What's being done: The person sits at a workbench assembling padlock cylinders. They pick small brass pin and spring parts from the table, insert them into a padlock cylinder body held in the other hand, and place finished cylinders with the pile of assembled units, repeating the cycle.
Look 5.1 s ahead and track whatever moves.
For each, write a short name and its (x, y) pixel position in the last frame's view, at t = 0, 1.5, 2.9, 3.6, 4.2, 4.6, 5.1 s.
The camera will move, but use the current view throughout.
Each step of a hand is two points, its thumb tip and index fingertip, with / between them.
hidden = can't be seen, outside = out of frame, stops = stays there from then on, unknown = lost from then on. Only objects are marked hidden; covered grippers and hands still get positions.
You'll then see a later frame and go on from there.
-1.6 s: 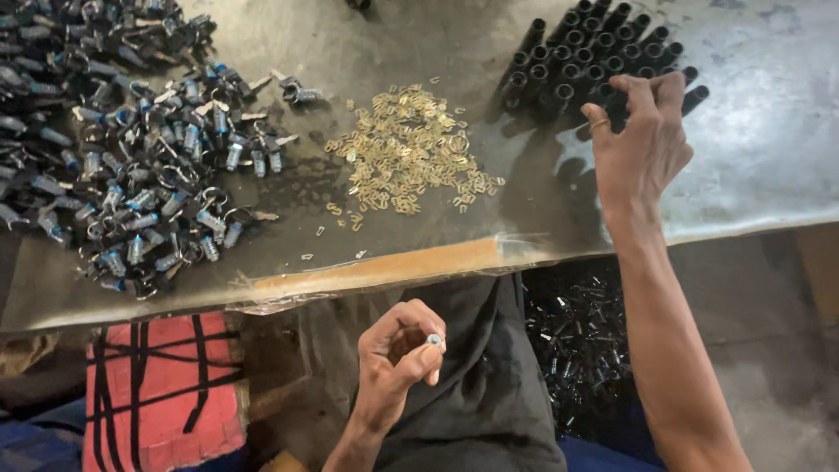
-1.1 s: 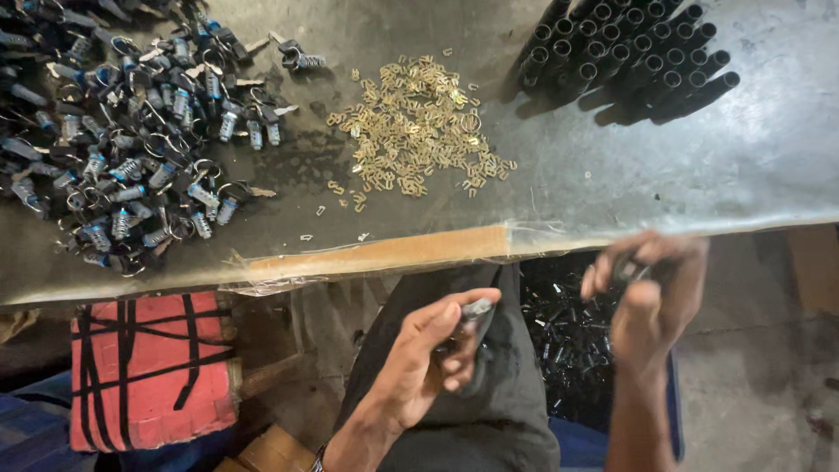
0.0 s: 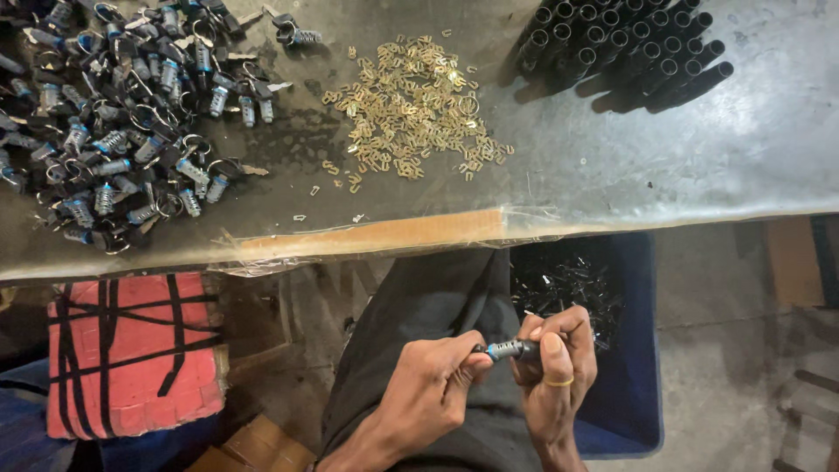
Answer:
silver lock cylinder with key: hidden (365, 233) (473, 312) (487, 312) (490, 322) (487, 320) (478, 355)
small brass clip: hidden hidden hidden (457, 318) (473, 314) (485, 317) hidden
left hand: (489, 360)/(471, 370) (356, 239)/(341, 232) (404, 254)/(366, 200) (446, 319)/(455, 314) (466, 318)/(462, 311) (477, 320)/(473, 310) (481, 357)/(484, 338)
right hand: (553, 333)/(546, 337) (444, 326)/(452, 275) (470, 321)/(455, 311) (497, 319)/(472, 316) (498, 335)/(473, 320) (493, 336)/(471, 323) (492, 372)/(481, 356)

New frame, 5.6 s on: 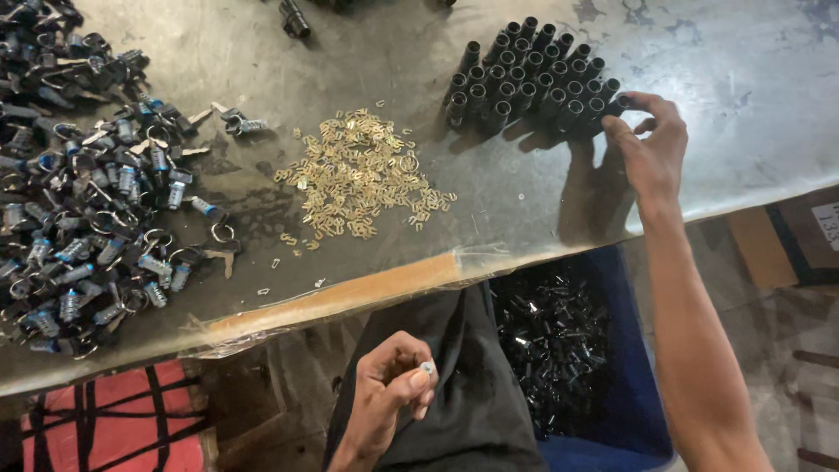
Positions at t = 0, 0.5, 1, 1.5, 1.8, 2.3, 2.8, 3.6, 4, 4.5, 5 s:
silver lock cylinder with key: (427, 371) (443, 363) (420, 352) (430, 351) (430, 392) (477, 379) (488, 377) hidden hidden hidden hidden
black tubular lock housing: (617, 106) (674, 256) (570, 342) (530, 364) (541, 381) (523, 385) (513, 374) hidden hidden hidden hidden
silver lock cylinder with key: (203, 206) (203, 206) (203, 206) (203, 206) (203, 206) (203, 206) (203, 206) (203, 206) (275, 261) (390, 351) (456, 365)
left hand: (425, 368)/(423, 373) (438, 366)/(447, 358) (419, 357)/(428, 343) (413, 359)/(436, 337) (404, 405)/(434, 422) (464, 387)/(473, 422) (473, 390)/(453, 394) (375, 334)/(379, 317) (202, 213)/(214, 190) (370, 368)/(375, 332) (269, 286)/(287, 246)
right hand: (602, 117)/(622, 89) (688, 272)/(662, 241) (558, 335)/(551, 321) (537, 350)/(522, 346) (546, 352)/(539, 362) (546, 361)/(543, 363) (528, 352)/(527, 360) (584, 318)/(600, 311) (462, 356)/(458, 343) (396, 379)/(410, 322) (452, 381)/(443, 365)

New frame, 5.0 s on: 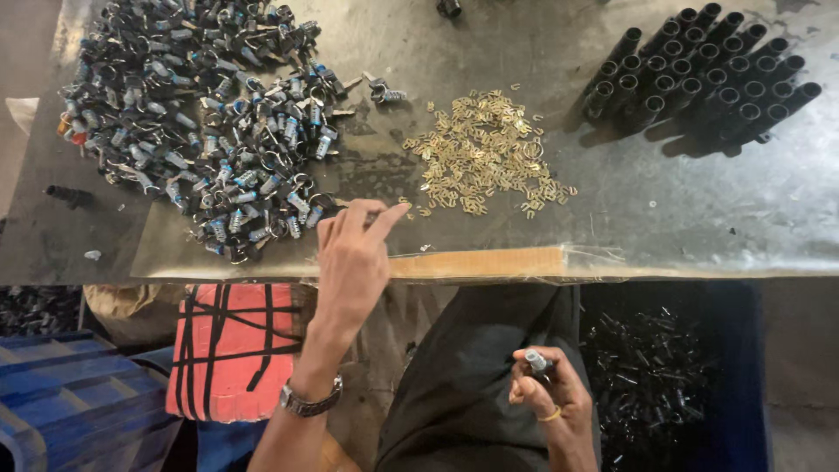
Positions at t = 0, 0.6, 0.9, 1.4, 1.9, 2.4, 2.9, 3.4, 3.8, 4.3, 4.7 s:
silver lock cylinder with key: (536, 361) (543, 345) (545, 344) (553, 356) (544, 366) (544, 367) (544, 367) (519, 339) (528, 336) (540, 380) (550, 380)
black tubular lock housing: hidden hidden (761, 121) (761, 121) (761, 121) (761, 121) (761, 121) (768, 119) (653, 335) (591, 393) (578, 389)
small brass clip: hidden hidden (502, 325) (524, 346) (536, 362) (539, 362) hidden hidden hidden hidden hidden
left hand: (379, 241)/(402, 209) (467, 279)/(453, 231) (486, 330)/(494, 319) (517, 348)/(516, 337) (526, 368)/(522, 353) (530, 373)/(527, 358) (533, 378)/(532, 361) (511, 348)/(511, 347) (504, 338)/(536, 324) (518, 388)/(522, 432) (539, 397)/(519, 403)
right hand: (526, 376)/(519, 358) (541, 358)/(521, 346) (551, 358)/(525, 344) (570, 359)/(537, 359) (543, 389)/(548, 378) (541, 393)/(553, 383) (554, 387)/(566, 352) (756, 128)/(786, 116) (687, 361)/(676, 343) (634, 390)/(617, 389) (604, 383)/(599, 387)

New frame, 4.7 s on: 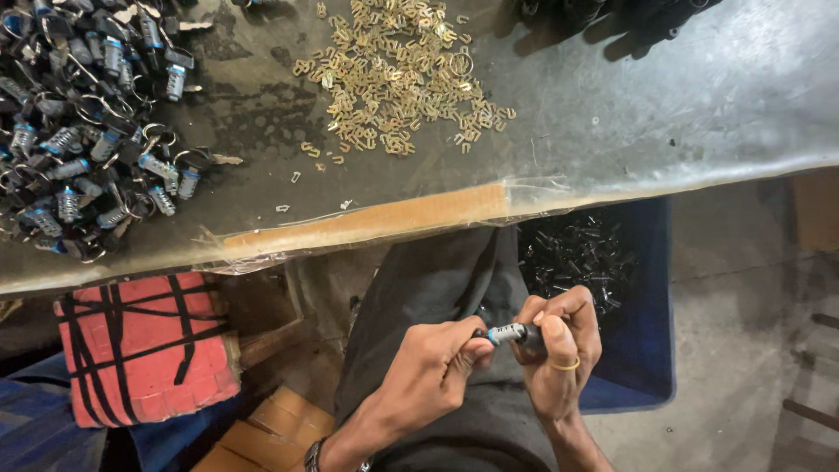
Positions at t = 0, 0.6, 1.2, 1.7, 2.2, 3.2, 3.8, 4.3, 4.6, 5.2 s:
silver lock cylinder with key: (176, 81) (176, 81) (220, 97) (458, 320) (475, 301) (499, 307) (497, 318) (498, 330) (495, 362) (473, 304)
small brass clip: hidden hidden hidden hidden (416, 283) (479, 309) (493, 317) hidden hidden hidden
left hand: (493, 344)/(473, 352) (494, 344)/(495, 314) (224, 106)/(203, 115) (379, 207)/(331, 138) (407, 287)/(407, 282) (467, 319)/(467, 310) (485, 325)/(481, 314) (487, 334)/(486, 302) (491, 378)/(496, 353) (474, 308)/(472, 303)
right hand: (554, 318)/(548, 320) (538, 301)/(524, 304) (535, 290)/(534, 275) (446, 325)/(425, 320) (482, 318)/(451, 307) (510, 312)/(485, 310) (507, 332)/(497, 327) (501, 341)/(501, 334) (493, 387)/(506, 353) (651, 21)/(705, 10)

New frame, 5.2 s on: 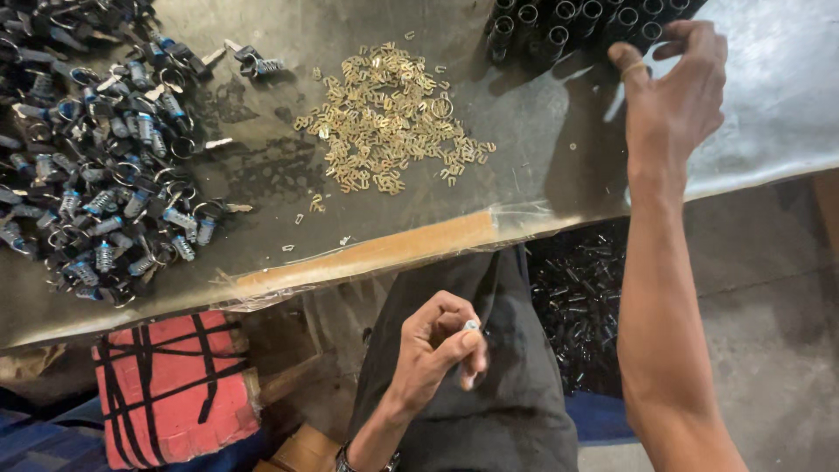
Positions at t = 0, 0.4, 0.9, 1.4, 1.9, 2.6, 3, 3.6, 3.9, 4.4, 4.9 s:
silver lock cylinder with key: (471, 328) (470, 322) (500, 362) (508, 366) (515, 355) (519, 355) (513, 355) (520, 376) hidden hidden hidden
black tubular lock housing: (671, 35) (598, 284) (544, 370) (538, 366) (540, 352) (545, 353) (548, 357) (543, 375) hidden hidden hidden
left hand: (474, 332)/(472, 328) (446, 327)/(475, 305) (477, 367)/(486, 403) (496, 377)/(468, 383) (496, 370)/(483, 368) (503, 362)/(491, 397) (496, 365)/(487, 403) (510, 392)/(489, 390) (508, 373)/(506, 355) (203, 156)/(201, 141) (350, 279)/(345, 270)
right hand: (619, 52)/(667, 39) (604, 298)/(620, 278) (578, 351)/(565, 348) (551, 345)/(554, 348) (539, 320)/(542, 338) (563, 324)/(542, 340) (577, 322)/(552, 339) (554, 345)/(548, 358) (555, 319)/(552, 335) (597, 300)/(596, 286) (504, 344)/(441, 317)

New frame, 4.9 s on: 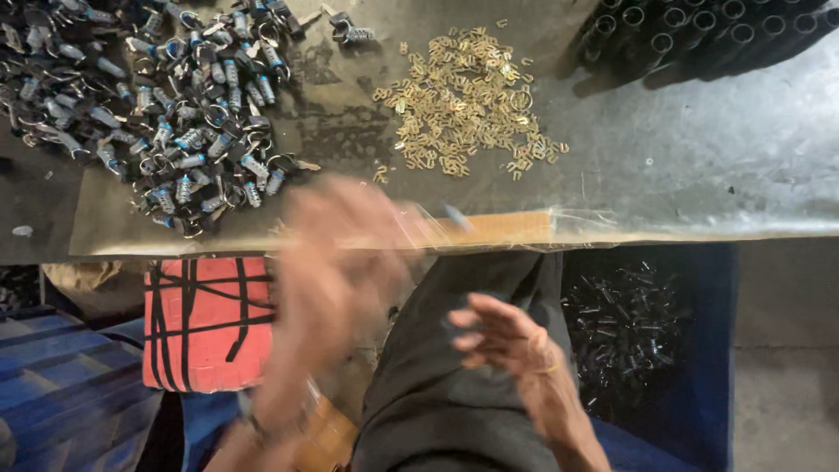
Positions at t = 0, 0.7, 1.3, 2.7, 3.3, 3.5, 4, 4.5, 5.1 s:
silver lock cylinder with key: (455, 216) (546, 331) (540, 321) (539, 319) (514, 321) (508, 319) (507, 324) (523, 330) (528, 332)
small brass clip: hidden hidden hidden hidden (345, 198) (344, 215) (343, 259) (492, 315) (501, 315)
left hand: (409, 250)/(407, 241) (405, 223)/(371, 175) (336, 225)/(361, 195) (340, 206)/(365, 187) (334, 237)/(329, 204) (363, 248)/(342, 190) (333, 262)/(332, 246) (485, 315)/(489, 312) (492, 313)/(496, 308)
right hand: (541, 345)/(480, 308) (551, 336)/(525, 334) (548, 327)/(523, 326) (545, 327)/(520, 322) (509, 333)/(502, 313) (503, 333)/(497, 313) (501, 339)/(498, 320) (526, 343)/(509, 335) (535, 336)/(518, 337)

